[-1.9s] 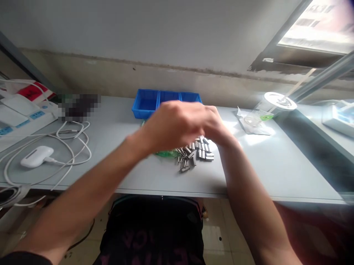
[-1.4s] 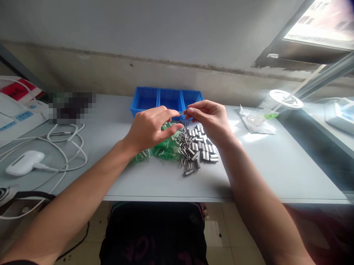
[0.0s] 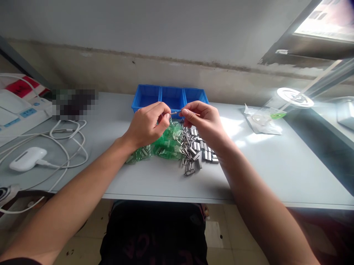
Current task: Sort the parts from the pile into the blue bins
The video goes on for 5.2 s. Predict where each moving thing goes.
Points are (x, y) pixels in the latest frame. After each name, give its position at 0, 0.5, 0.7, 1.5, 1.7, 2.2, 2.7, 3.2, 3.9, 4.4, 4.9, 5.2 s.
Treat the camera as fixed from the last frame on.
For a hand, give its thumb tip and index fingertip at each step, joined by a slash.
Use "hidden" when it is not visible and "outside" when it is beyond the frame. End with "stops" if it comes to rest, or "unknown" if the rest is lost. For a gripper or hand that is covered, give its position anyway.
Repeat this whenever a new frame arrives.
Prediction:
small metal screw: (175, 112) (174, 112) (174, 112) (175, 112) (174, 112) (174, 113) (175, 112) (176, 113) (175, 115) (177, 112) (206, 106) (204, 106)
left hand: (167, 116)/(167, 120) (165, 113)/(166, 119) (165, 113)/(165, 119) (167, 117)/(166, 119) (167, 117)/(166, 117) (167, 117)/(166, 116) (166, 118)/(166, 116) (167, 119)/(167, 117) (167, 118)/(165, 124) (167, 117)/(167, 123) (173, 130)/(176, 126) (172, 132)/(176, 128)
right hand: (179, 110)/(183, 114) (178, 113)/(181, 114) (179, 114)/(180, 113) (181, 112)/(181, 110) (181, 112)/(181, 110) (180, 112)/(181, 111) (181, 111)/(182, 110) (180, 110)/(182, 110) (181, 106)/(185, 120) (184, 104)/(189, 119) (211, 101)/(209, 108) (209, 104)/(206, 110)

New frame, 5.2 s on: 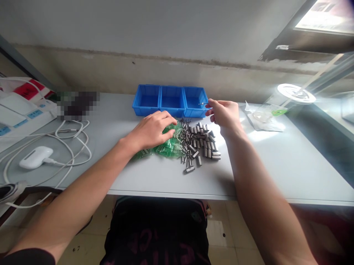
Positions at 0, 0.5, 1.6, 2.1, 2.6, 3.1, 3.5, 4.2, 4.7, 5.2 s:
green bag of metal parts: hidden hidden hidden hidden hidden (173, 119) (170, 113) (170, 109) stops
left hand: (172, 130)/(176, 126) (172, 131)/(179, 122) (171, 130)/(173, 121) (170, 125)/(179, 120) (170, 126)/(180, 121) (167, 116)/(180, 117) (171, 108)/(168, 91) (172, 113)/(174, 99) (172, 115)/(174, 98) (171, 114)/(173, 96)
right hand: (208, 102)/(205, 108) (206, 104)/(203, 110) (201, 102)/(200, 108) (193, 105)/(191, 109) (184, 119)/(177, 118) (174, 118)/(172, 109) (175, 115)/(180, 120) (175, 113)/(179, 121) (174, 111)/(182, 116) (173, 113)/(179, 114)

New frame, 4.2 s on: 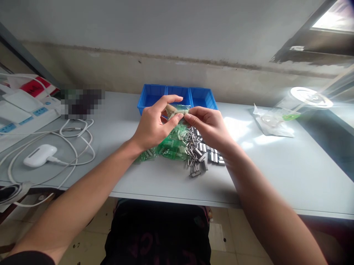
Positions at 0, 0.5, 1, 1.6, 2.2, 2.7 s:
left hand: (180, 115)/(183, 101) (180, 117)/(183, 99) (178, 116)/(182, 97) (184, 121)/(188, 97) (182, 117)/(184, 96) (178, 112)/(178, 94)
right hand: (183, 115)/(186, 123) (183, 114)/(191, 119) (182, 115)/(187, 116) (179, 122)/(190, 122) (179, 121)/(188, 126) (185, 112)/(184, 115)

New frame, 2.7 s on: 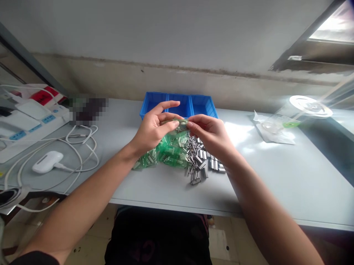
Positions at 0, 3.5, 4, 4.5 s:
green bag of metal parts: (179, 124) (153, 111) stops
left hand: (179, 122)/(178, 105) (167, 128)/(168, 125) (167, 129)/(168, 126) (163, 134)/(164, 131)

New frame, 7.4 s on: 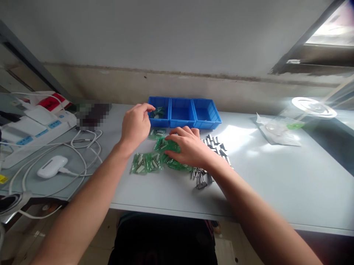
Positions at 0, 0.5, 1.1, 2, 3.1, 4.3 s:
green bag of metal parts: (162, 144) (164, 141) (173, 123) (159, 112) stops
green bag of metal parts: hidden hidden (183, 139) (178, 142) (180, 116) (156, 97)
left hand: (145, 112)/(156, 111) (163, 111)/(167, 112) (179, 127)/(175, 125) (161, 122)/(156, 109) (179, 125)/(176, 127) (153, 105)/(155, 100)
right hand: (166, 153)/(165, 142) (171, 140)/(163, 134) (181, 123)/(182, 117) (176, 143)/(171, 140) (178, 122)/(179, 126) (183, 121)/(180, 119)

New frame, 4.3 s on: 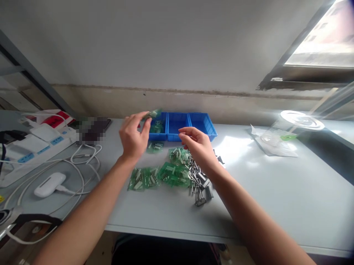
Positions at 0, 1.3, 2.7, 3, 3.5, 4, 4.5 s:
green bag of metal parts: (153, 115) (158, 126) (156, 124) (156, 124) (156, 124) (156, 124) hidden
green bag of metal parts: (178, 155) (178, 155) (177, 146) (179, 137) (177, 130) (173, 131) (152, 122)
left hand: (150, 121)/(152, 116) (157, 117)/(157, 117) (155, 135)/(162, 133) (178, 146)/(176, 146) (175, 136)/(174, 136) (172, 133)/(174, 137) (154, 123)/(147, 112)
right hand: (179, 136)/(177, 133) (172, 159)/(171, 150) (178, 144)/(170, 139) (180, 134)/(182, 128) (176, 134)/(175, 136) (174, 136)/(172, 138) (174, 144)/(174, 143)

